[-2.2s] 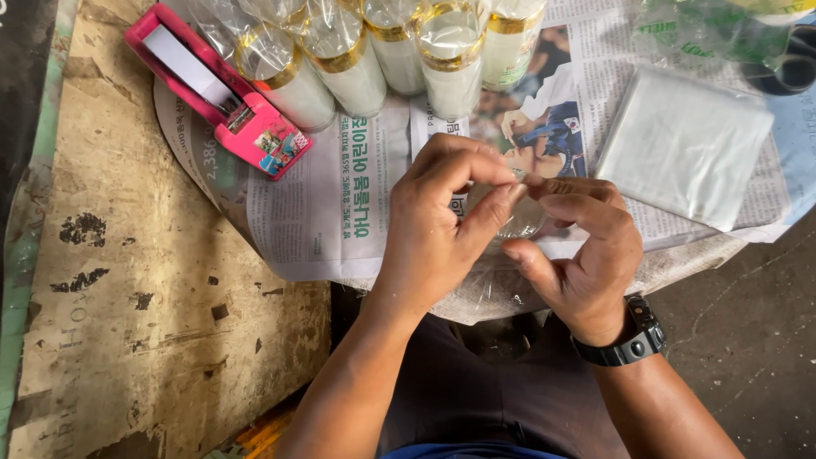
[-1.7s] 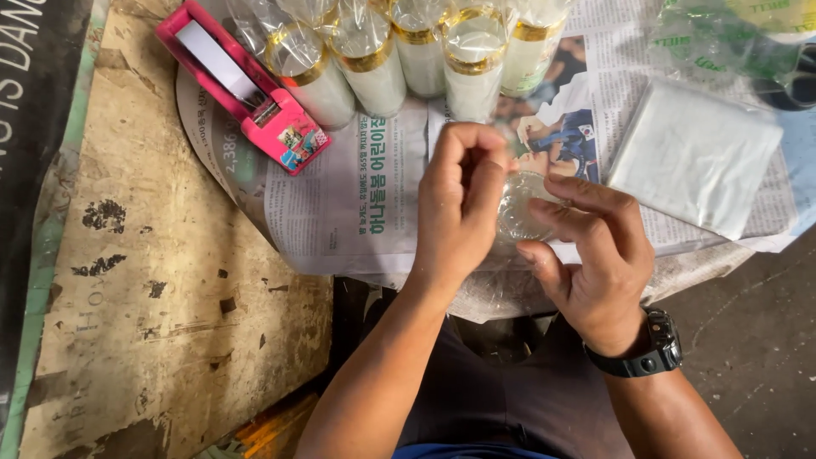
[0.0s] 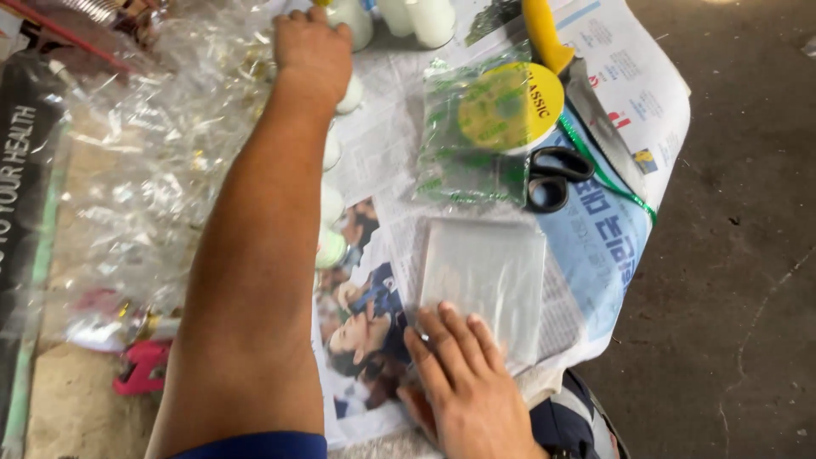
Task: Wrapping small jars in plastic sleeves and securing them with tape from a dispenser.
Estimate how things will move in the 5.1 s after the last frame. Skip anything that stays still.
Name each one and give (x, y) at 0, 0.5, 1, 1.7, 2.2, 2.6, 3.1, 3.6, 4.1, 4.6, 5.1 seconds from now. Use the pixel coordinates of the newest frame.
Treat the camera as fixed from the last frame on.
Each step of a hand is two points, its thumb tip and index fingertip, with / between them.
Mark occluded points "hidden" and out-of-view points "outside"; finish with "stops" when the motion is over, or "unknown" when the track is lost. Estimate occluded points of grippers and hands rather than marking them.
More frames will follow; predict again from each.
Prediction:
white jar with gold rim: (351, 22) hidden hidden (310, 329) (291, 316) stops
clear plastic sleeve: (482, 287) (482, 287) (482, 287) (482, 287) (468, 270) (469, 263) (458, 201) (450, 157) (566, 153) (341, 418) outside
right hand: (397, 384)/(407, 329) (393, 374)/(404, 320) (395, 376)/(403, 326) (482, 312)/(484, 288) (479, 273)/(483, 256) (477, 247)/(489, 248) (491, 186)/(486, 203) (486, 35)/(474, 63) (717, 66)/(668, 112) outside/(370, 414) outside

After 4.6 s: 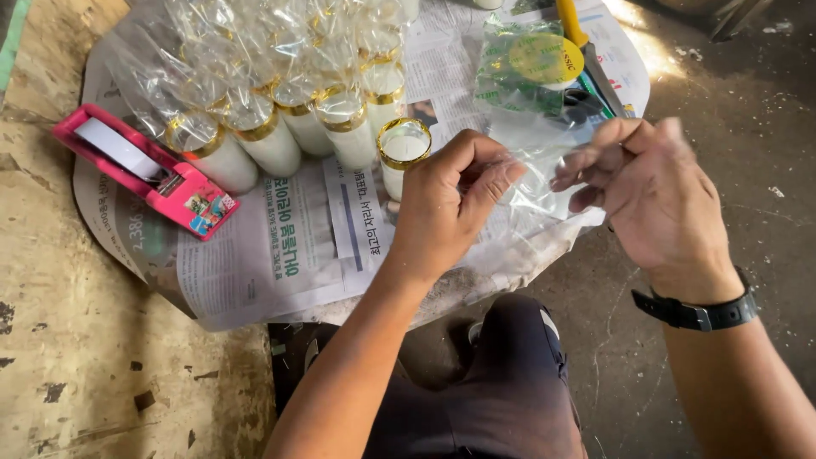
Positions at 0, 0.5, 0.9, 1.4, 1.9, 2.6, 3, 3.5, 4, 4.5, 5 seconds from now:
white jar with gold rim: (403, 156) (403, 156) (403, 156) (395, 163) (280, 269) (444, 344) (426, 318) (441, 237) (433, 162) (444, 219) (407, 219)
clear plastic sleeve: (542, 172) (538, 244) (553, 239) (456, 268) (586, 225) (390, 265) (381, 259) (414, 207) (465, 125) (501, 167) (432, 213)
left hand: (523, 170)/(504, 173) (570, 241)/(525, 231) (526, 235)/(501, 242) (402, 189)/(416, 142) (289, 325)/(286, 251) (414, 378)/(438, 290) (409, 342)/(417, 294) (401, 244)/(413, 250) (408, 93)/(406, 114) (458, 201)/(428, 115) (399, 253)/(391, 194)
right hand: (661, 134)/(595, 145) (560, 193)/(572, 203) (628, 214)/(619, 210) (523, 254)/(528, 242) (620, 180)/(616, 197) (442, 268)/(435, 260) (455, 270)/(450, 264) (468, 199)/(459, 205) (550, 51)/(543, 62) (460, 209)/(451, 166) (543, 165)/(547, 131)

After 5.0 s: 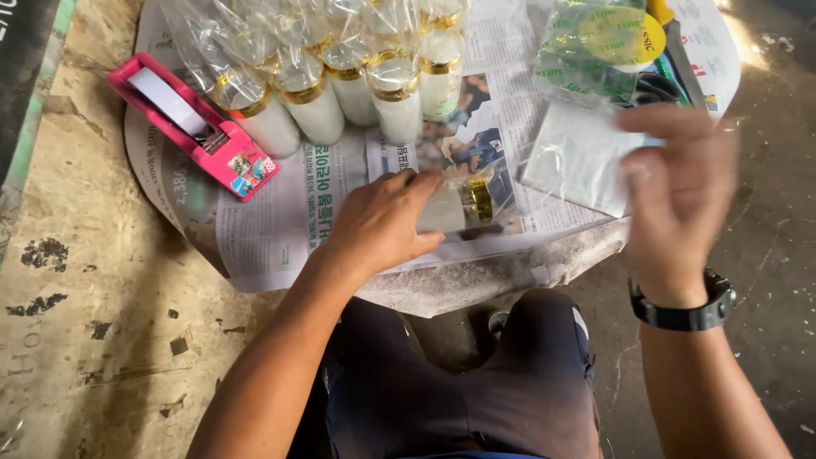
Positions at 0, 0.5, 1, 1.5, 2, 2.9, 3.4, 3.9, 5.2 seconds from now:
white jar with gold rim: (453, 205) (447, 200) (447, 208) (451, 204) (449, 199) (465, 218) (451, 213) (452, 209) (448, 216)
clear plastic sleeve: (478, 201) (459, 200) (453, 208) (456, 204) (453, 199) (470, 219) (455, 215) (457, 212) (452, 218)
left hand: (440, 240)/(439, 177) (404, 192)/(393, 191) (407, 203)/(397, 174) (421, 197)/(413, 180) (435, 221)/(417, 183) (429, 230)/(418, 229) (407, 189)/(402, 197) (383, 173)/(386, 177) (128, 142)/(130, 137)
right hand: (621, 164)/(633, 126) (502, 199)/(502, 165) (503, 198)/(502, 185) (497, 181)/(497, 170) (486, 187)/(495, 187) (525, 222)/(526, 220) (506, 216)/(496, 197) (504, 213)/(497, 196) (501, 224)/(494, 205)

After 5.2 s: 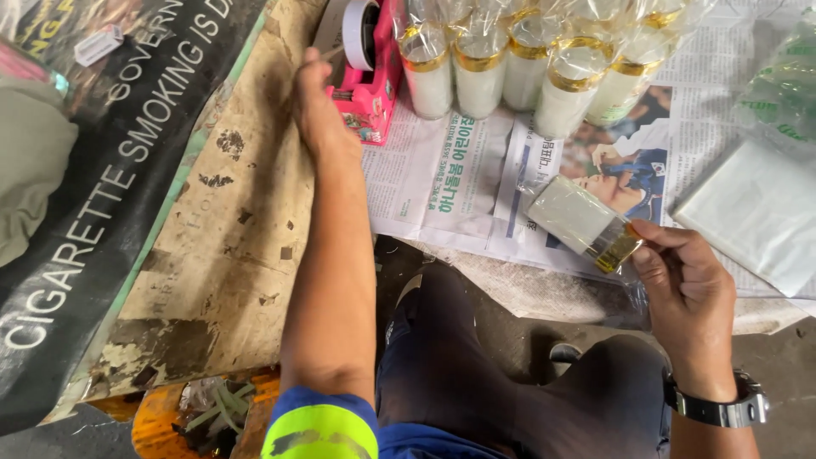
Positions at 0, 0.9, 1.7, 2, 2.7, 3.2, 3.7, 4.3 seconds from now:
white jar with gold rim: (583, 223) (574, 228) (595, 220) (594, 222) (615, 238) (608, 233) stops
clear plastic sleeve: (587, 227) (577, 232) (597, 224) (595, 225) (617, 241) (609, 236) (614, 234) (610, 229)
strip of clear tape: (330, 54) hidden (643, 223) hidden hidden hidden hidden hidden
left hand: (323, 68)/(322, 64) (323, 166)/(340, 166) (628, 256)/(643, 233) (595, 239)/(646, 220) (650, 217)/(633, 215) (635, 195)/(640, 191) (650, 298)/(654, 230) (660, 311)/(653, 228)
right hand: (642, 250)/(641, 229) (638, 255)/(634, 234) (645, 249)/(645, 230) (641, 250)/(642, 229) (639, 257)/(663, 225) (638, 253)/(650, 228) (643, 254)/(686, 202) (639, 260)/(704, 193)

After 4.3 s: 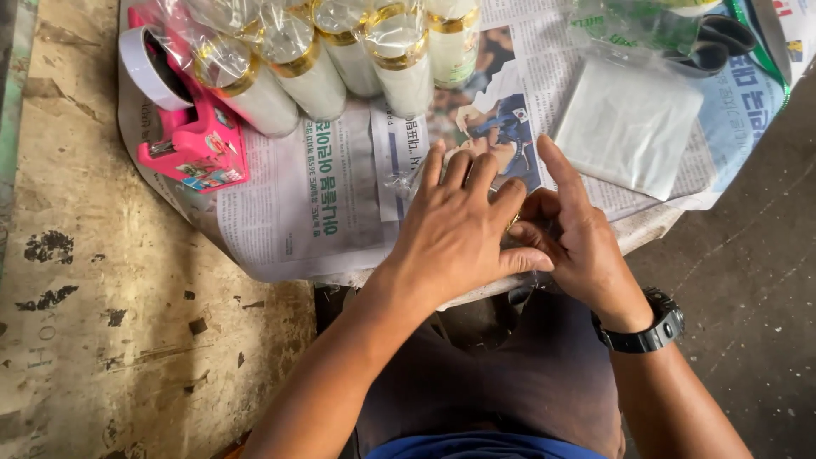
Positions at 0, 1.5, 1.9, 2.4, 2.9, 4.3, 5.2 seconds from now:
white jar with gold rim: (482, 201) (458, 208) (465, 208) (458, 209) (458, 205) (463, 212) (454, 221)
clear plastic sleeve: (482, 201) (462, 211) (469, 211) (461, 212) (463, 209) (468, 215) (456, 222)
left hand: (550, 269)/(521, 186) (128, 116)/(139, 167) (109, 159)/(131, 155) (165, 187)/(176, 186) (368, 200)/(407, 208) (432, 173)/(404, 144) (431, 164)/(426, 160)
right hand: (518, 224)/(549, 140) (509, 230)/(499, 182) (515, 230)/(504, 184) (505, 230)/(499, 185) (507, 226)/(499, 182) (513, 230)/(503, 189) (504, 240)/(495, 196)

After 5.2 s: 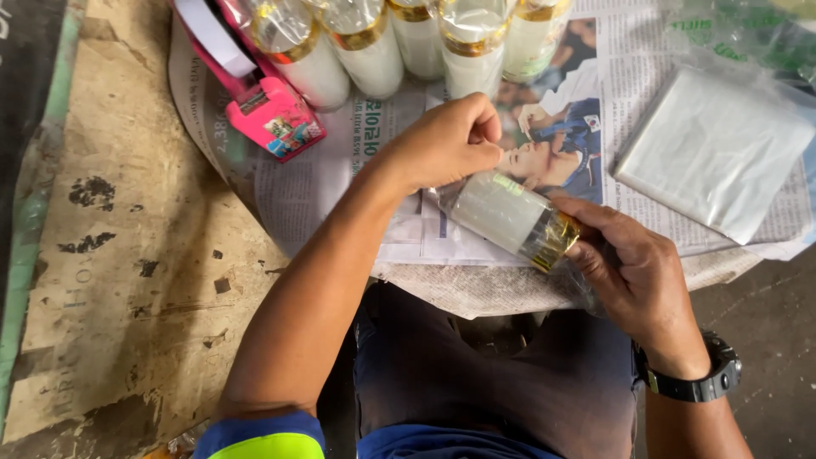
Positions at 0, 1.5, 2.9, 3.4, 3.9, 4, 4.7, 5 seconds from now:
white jar with gold rim: (513, 219) (570, 186) (538, 192) (540, 204) (541, 206) stops
clear plastic sleeve: (513, 221) (571, 182) (538, 189) (542, 201) (544, 203) stops
pink tape dispenser: (252, 79) (252, 79) (252, 79) (249, 62) (247, 64) (247, 65) (236, 53) (234, 65)
left hand: (494, 153)/(489, 148) (568, 200)/(558, 143) (418, 153)/(426, 151) (237, 72)/(258, 107) (192, 83)/(189, 60) (190, 69)/(198, 60) (155, 62)/(203, 66) (196, 118)/(224, 111)
right hand: (567, 249)/(563, 199) (558, 218)/(613, 107) (533, 228)/(572, 185) (533, 240)/(580, 192) stops

